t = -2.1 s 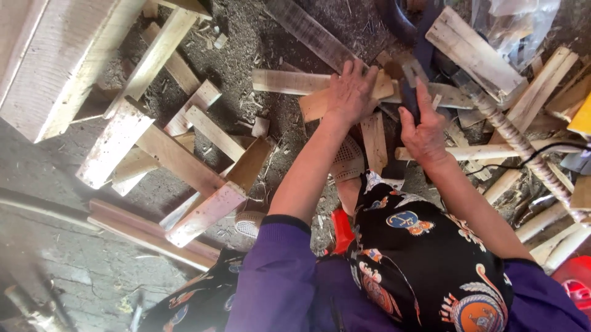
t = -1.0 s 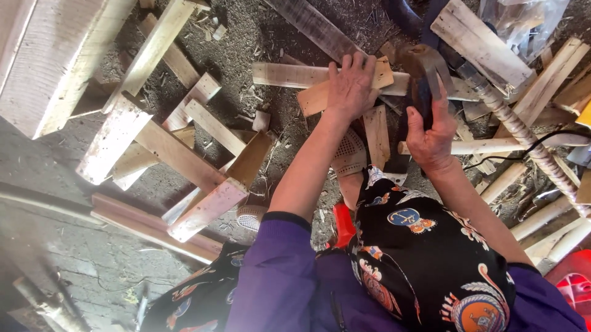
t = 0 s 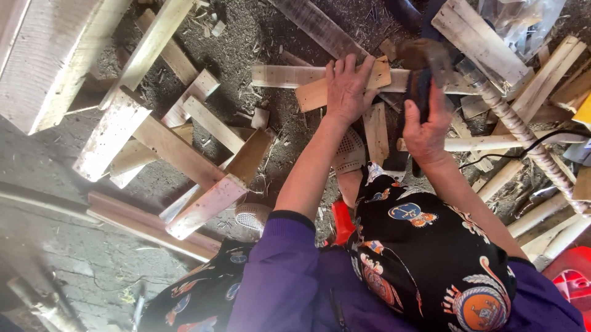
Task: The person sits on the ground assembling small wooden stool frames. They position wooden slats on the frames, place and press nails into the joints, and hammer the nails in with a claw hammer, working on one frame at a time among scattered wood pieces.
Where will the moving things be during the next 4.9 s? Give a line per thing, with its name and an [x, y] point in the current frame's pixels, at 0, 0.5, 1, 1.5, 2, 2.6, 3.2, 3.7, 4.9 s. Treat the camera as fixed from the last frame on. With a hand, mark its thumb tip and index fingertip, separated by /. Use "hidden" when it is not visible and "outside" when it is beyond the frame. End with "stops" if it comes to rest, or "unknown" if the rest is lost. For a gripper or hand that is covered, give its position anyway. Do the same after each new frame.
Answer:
claw hammer: [421, 88] [423, 94] [404, 90] [379, 84] [383, 89] [383, 89] [383, 89] [383, 89] hidden
short wooden slat with nails: [342, 86] [342, 89] [354, 120] [333, 173] [334, 218] [325, 233] [195, 237] [143, 230] [132, 198]
left hand: [374, 92]/[372, 58] [377, 90]/[368, 58] [356, 99]/[364, 76] [311, 142]/[350, 136] [306, 195]/[358, 190] [286, 225]/[353, 201] [193, 277]/[181, 179] [126, 224]/[120, 214] [107, 213]/[104, 189]
right hand: [408, 104]/[417, 81] [417, 111]/[437, 79] [396, 112]/[415, 84] [379, 112]/[388, 83] [370, 161]/[360, 149] [365, 159]/[356, 151] [275, 181]/[240, 151] [115, 259]/[107, 247] [105, 177]/[111, 178]

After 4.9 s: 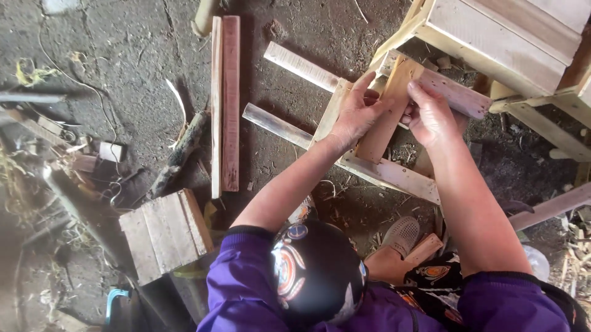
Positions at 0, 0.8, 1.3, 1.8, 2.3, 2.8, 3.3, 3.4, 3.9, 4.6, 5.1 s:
claw hammer: hidden hidden hidden hidden hidden [463, 229] [452, 224] [451, 225] [478, 229] [449, 102] [426, 83]
short wooden slat with nails: [389, 109] [378, 106] [377, 98] [370, 105] [375, 113] [449, 126] [447, 117] [439, 120] [464, 129] [392, 109] [389, 111]
left hand: [397, 100]/[375, 74] [398, 95]/[389, 62] [400, 93]/[389, 61] [394, 80]/[387, 54] [370, 87]/[368, 55] [388, 90]/[395, 57] [385, 79]/[393, 49] [381, 80]/[388, 53] [404, 89]/[403, 60] [374, 91]/[364, 58] [378, 95]/[373, 66]
right hand: [408, 83]/[412, 90] [416, 81]/[413, 85] [419, 79]/[414, 82] [414, 81]/[409, 86] [465, 126]/[460, 120] [476, 225]/[477, 224] [455, 233]/[473, 233] [452, 233]/[465, 234] [484, 234]/[487, 237] [447, 111]/[447, 95] [421, 90]/[425, 59]

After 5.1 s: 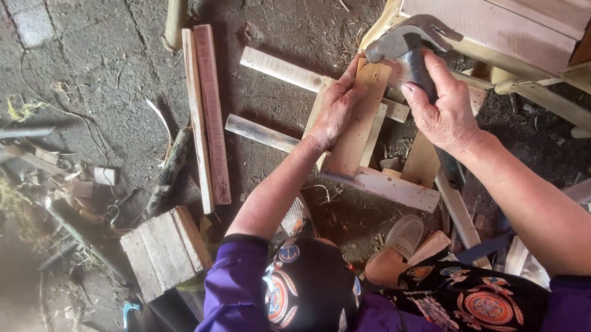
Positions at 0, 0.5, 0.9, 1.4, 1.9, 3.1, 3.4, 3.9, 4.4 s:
claw hammer: [417, 72] [425, 71] [413, 78] [425, 75] [485, 98] [504, 121] [509, 121] [493, 120] [476, 121]
short wooden slat with nails: [358, 118] [361, 118] [362, 123] [363, 114] [368, 127] stops
unfinished wooden stool frame: [369, 131] [369, 131] [369, 131] [373, 128] [369, 135] [382, 142] [389, 141] [388, 137] [388, 134]
left hand: [362, 90]/[357, 56] [364, 90]/[361, 55] [365, 93]/[360, 55] [370, 76]/[358, 53] [356, 113]/[360, 104] [366, 133]/[371, 116] [383, 122]/[390, 98] [363, 110]/[361, 110] [369, 96]/[365, 90]
right hand: [405, 86]/[409, 50] [407, 84]/[421, 45] [401, 87]/[404, 63] [413, 91]/[421, 60] [467, 109]/[475, 82] [486, 140]/[499, 100] [489, 141]/[501, 104] [478, 138]/[488, 103] [463, 137]/[471, 106]

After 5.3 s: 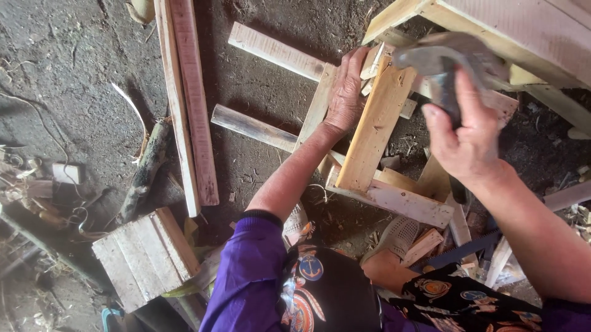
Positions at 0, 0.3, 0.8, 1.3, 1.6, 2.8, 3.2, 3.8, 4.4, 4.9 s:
claw hammer: [448, 90] [443, 86] [443, 84] [453, 81] [419, 81] [418, 79] [496, 80] [537, 147] [516, 148] [503, 147]
short wooden slat with nails: [376, 124] [376, 124] [376, 124] [376, 124] [376, 124] [376, 124] [376, 124] [376, 124] [385, 109] [380, 111]
left hand: [378, 88]/[367, 47] [375, 85]/[363, 47] [373, 82]/[362, 44] [371, 82]/[362, 42] [370, 82]/[363, 42] [375, 85]/[368, 43] [374, 86]/[365, 46] [341, 112]/[333, 101] [347, 121]/[349, 133] [344, 125]/[342, 139]
right hand: [427, 105]/[447, 61] [428, 96]/[451, 53] [426, 96]/[444, 55] [433, 93]/[459, 51] [408, 90]/[423, 50] [414, 98]/[433, 55] [477, 90]/[488, 54] [526, 152]/[521, 174] [503, 152]/[513, 123] [493, 154]/[501, 127]

